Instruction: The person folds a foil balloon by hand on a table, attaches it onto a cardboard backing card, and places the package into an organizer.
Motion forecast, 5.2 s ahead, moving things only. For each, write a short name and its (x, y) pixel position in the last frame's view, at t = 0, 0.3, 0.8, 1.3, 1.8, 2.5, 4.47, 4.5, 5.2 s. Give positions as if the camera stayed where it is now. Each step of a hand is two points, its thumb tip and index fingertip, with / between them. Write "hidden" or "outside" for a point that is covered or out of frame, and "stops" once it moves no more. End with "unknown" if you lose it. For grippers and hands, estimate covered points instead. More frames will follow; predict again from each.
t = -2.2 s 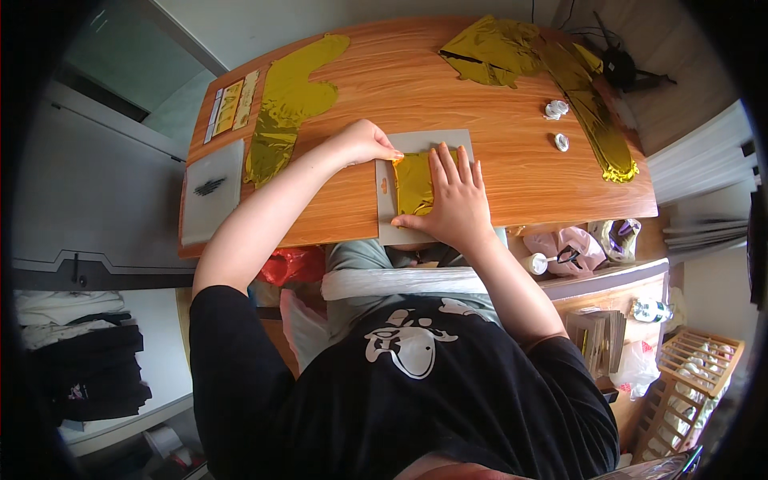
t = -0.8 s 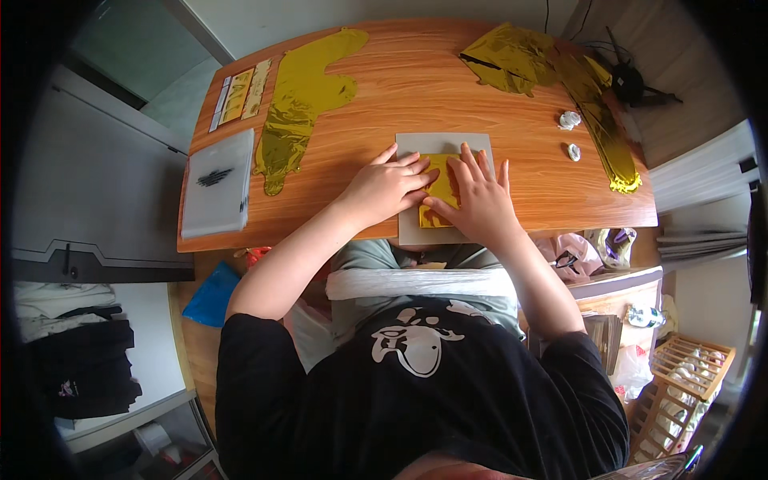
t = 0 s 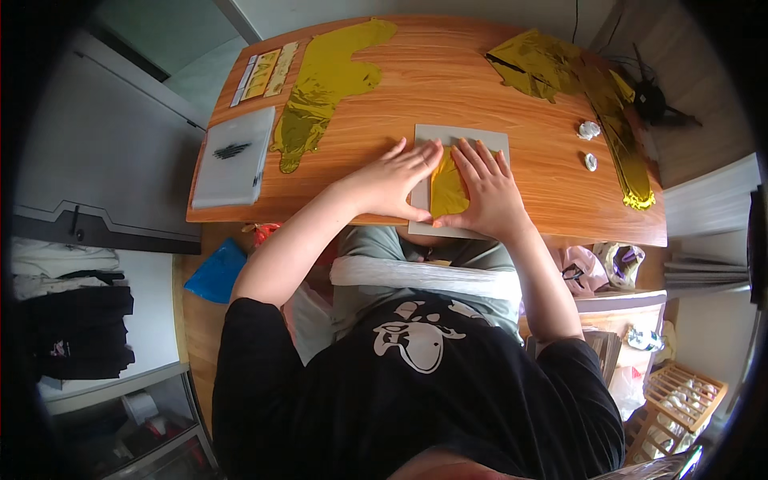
folded gold foil balloon: (460, 184) (464, 183) (459, 179) (464, 177) (466, 176) (468, 174) (477, 181) (477, 181) (442, 177)
grey cardboard backing card: (460, 184) (460, 184) (460, 184) (460, 184) (460, 184) (460, 184) (474, 179) (473, 179) (439, 179)
clear plastic bag with warning text: (233, 156) (233, 156) (233, 156) (244, 149) (238, 154) (328, 170) (392, 159) (392, 158) (398, 169)
left hand: (429, 214)/(440, 151) (471, 214)/(442, 74) (299, 164)/(304, 142) (233, 160)/(233, 154) (224, 147)/(223, 147) (358, 191)/(328, 155) (441, 155)/(437, 122) (441, 154)/(438, 122) (445, 166)/(442, 129)

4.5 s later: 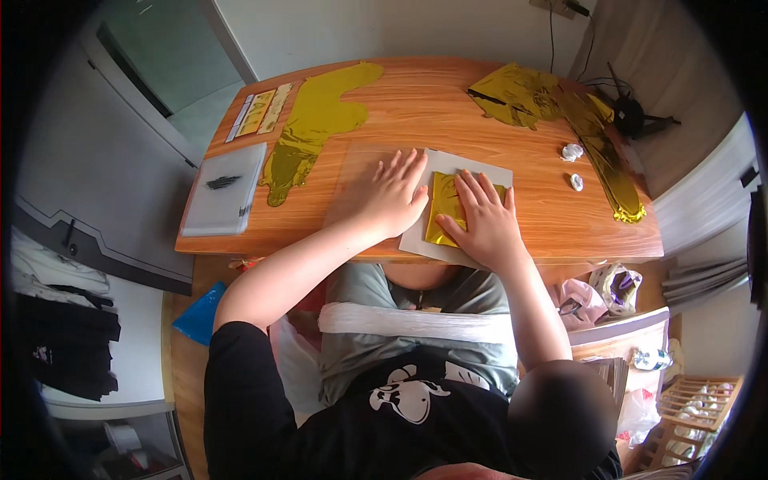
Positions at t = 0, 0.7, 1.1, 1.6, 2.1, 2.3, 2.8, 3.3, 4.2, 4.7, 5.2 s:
folded gold foil balloon: (462, 211) (427, 210) (422, 212) (413, 213) (394, 210) (390, 207) (388, 211) (391, 223) (432, 300) (450, 296) (417, 226)
grey cardboard backing card: (458, 209) (423, 210) (417, 210) (410, 212) (390, 209) (384, 205) (385, 211) (393, 220) (434, 297) (456, 291) (428, 233)
clear plastic bag with warning text: (378, 194) (383, 205) (387, 208) (389, 210) (388, 209) (387, 207) (385, 212) (393, 222) (430, 298) (452, 292) (424, 234)
left hand: (425, 187)/(422, 156) (430, 199)/(426, 163) (435, 201)/(431, 167) (436, 205)/(433, 173) unknown
right hand: (445, 215)/(464, 175) (431, 202)/(438, 157) (449, 234)/(453, 201) (443, 241)/(450, 208) (440, 236)/(437, 213) (434, 232)/(431, 211) (433, 239)/(433, 216) (448, 278)/(441, 266) (493, 290)/(481, 290) (512, 312)/(506, 298) (632, 164)/(636, 159)

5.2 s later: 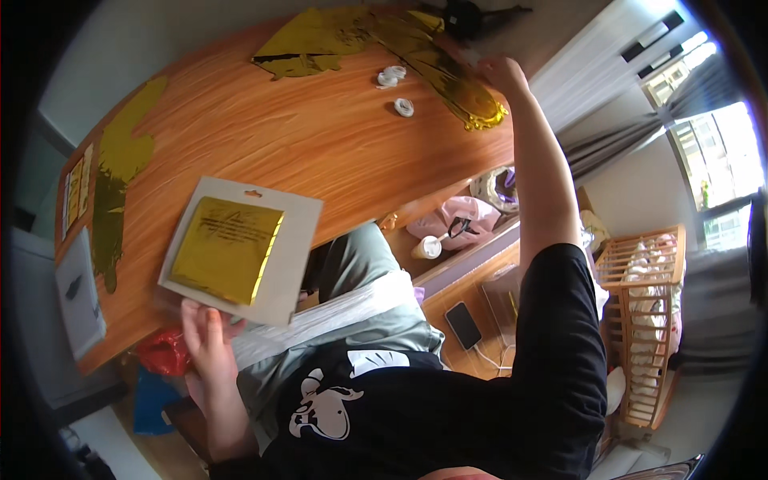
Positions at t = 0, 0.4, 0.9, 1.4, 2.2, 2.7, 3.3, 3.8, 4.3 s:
folded gold foil balloon: (228, 250) (277, 234) (268, 225) (253, 217) (259, 215) (258, 209) (261, 200) (249, 209) (250, 214)
grey cardboard backing card: (241, 251) (283, 231) (272, 222) (256, 216) (261, 213) (269, 208) (271, 203) (258, 212) (257, 212)
clear plastic bag with warning text: (239, 254) (284, 236) (273, 227) (260, 222) (264, 219) (269, 212) (272, 207) (259, 216) (259, 217)
left hand: (198, 307)/(196, 295) (269, 391)/(277, 380) (299, 245)/(298, 197) (290, 229)/(271, 180) (275, 226)/(265, 180) (267, 225)/(264, 182) (266, 217)/(265, 176) (253, 223)/(250, 183) (265, 219)/(260, 180)
right hand: (476, 66)/(480, 59) (475, 67)/(481, 71) (400, 239)/(395, 232) (368, 242)/(369, 234) (342, 240)/(355, 219) (451, 334)/(460, 332) (561, 359)/(607, 314) (433, 290)/(485, 226) (283, 314)/(282, 278)

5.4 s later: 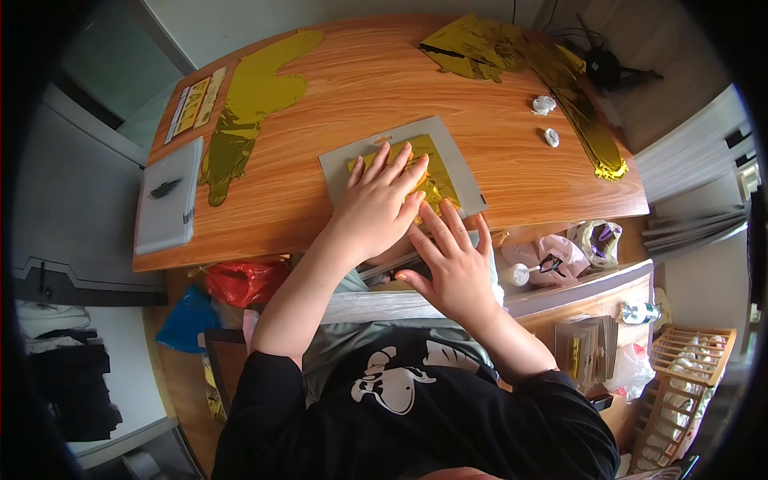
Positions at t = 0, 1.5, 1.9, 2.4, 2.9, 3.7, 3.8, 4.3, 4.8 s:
left hand: (417, 194)/(422, 159) (422, 202)/(426, 162) (418, 192)/(407, 140) (395, 293)/(395, 238) (334, 266)/(362, 290) (359, 255)/(367, 286) (358, 254)/(367, 284) (348, 253)/(359, 286) (352, 259)/(350, 294)
right hand: (395, 274)/(411, 222) (445, 253)/(453, 227) (447, 242)/(445, 216) (444, 222)/(449, 214) (440, 238)/(442, 233) (375, 283)/(368, 277) (374, 284)/(368, 279) (371, 282)/(367, 272) (369, 280)/(367, 268)

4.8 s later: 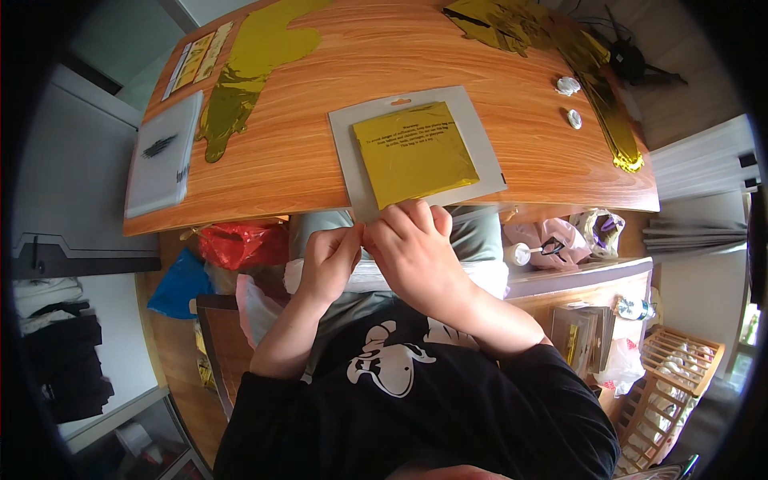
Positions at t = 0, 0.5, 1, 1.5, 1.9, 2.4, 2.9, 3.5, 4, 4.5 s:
folded gold foil balloon: (414, 152) (411, 154) (397, 166) (387, 168) (391, 168) (390, 178) (394, 171) (391, 169) (391, 170) (386, 190)
grey cardboard backing card: (416, 154) (413, 155) (402, 165) (394, 167) (397, 167) (396, 175) (398, 169) (395, 166) (394, 163) (389, 182)
clear plastic bag with warning text: (416, 157) (414, 159) (402, 169) (394, 170) (397, 170) (396, 176) (398, 169) (395, 166) (394, 163) (389, 182)
thin adhesive liner strip: hidden (388, 244) (548, 224) hidden hidden hidden hidden hidden hidden hidden
left hand: (358, 223)/(353, 261) (357, 222)/(368, 251) (327, 229)/(337, 259) (309, 235)/(278, 197) (345, 244)/(340, 205) (336, 243)/(345, 226) (333, 234)/(345, 225) (327, 226)/(330, 200) (317, 218)/(302, 190) (285, 235)/(262, 205)
right hand: (377, 246)/(376, 233) (396, 258)/(395, 249) (613, 210)/(614, 209) (485, 243)/(504, 198) (447, 235)/(447, 202) (449, 241)/(444, 217) (464, 227)/(466, 219) (468, 213)/(473, 218) (466, 216)/(482, 223) (464, 236)/(462, 230)

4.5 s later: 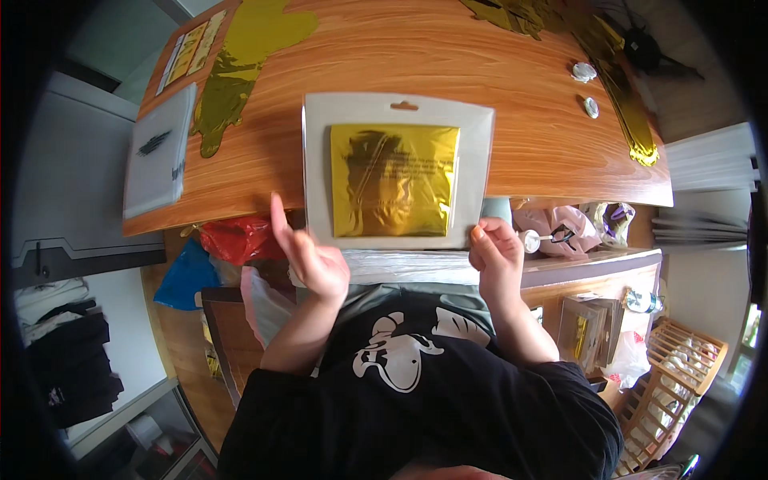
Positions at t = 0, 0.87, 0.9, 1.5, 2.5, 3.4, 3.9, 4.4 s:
folded gold foil balloon: (394, 180) (359, 227) (357, 222) (654, 318) (591, 332) hidden hidden hidden
grey cardboard backing card: (397, 172) (365, 214) (363, 212) (655, 317) (594, 332) hidden hidden hidden
clear plastic bag with warning text: (397, 172) (365, 214) (363, 212) (655, 317) (594, 332) hidden hidden hidden
left hand: (288, 231)/(263, 199) (239, 264)/(274, 197) (234, 276)/(272, 203) (369, 273)/(430, 236) (397, 230)/(422, 243) (393, 217)/(415, 228) (404, 228)/(421, 234) (419, 234)/(425, 237)
right hand: (475, 229)/(473, 223) (442, 278)/(447, 271) (439, 275)/(444, 266) (657, 345)/(659, 338) (606, 317)/(603, 320) (602, 329)/(594, 333) (599, 312)/(599, 317) (609, 321)/(615, 327)

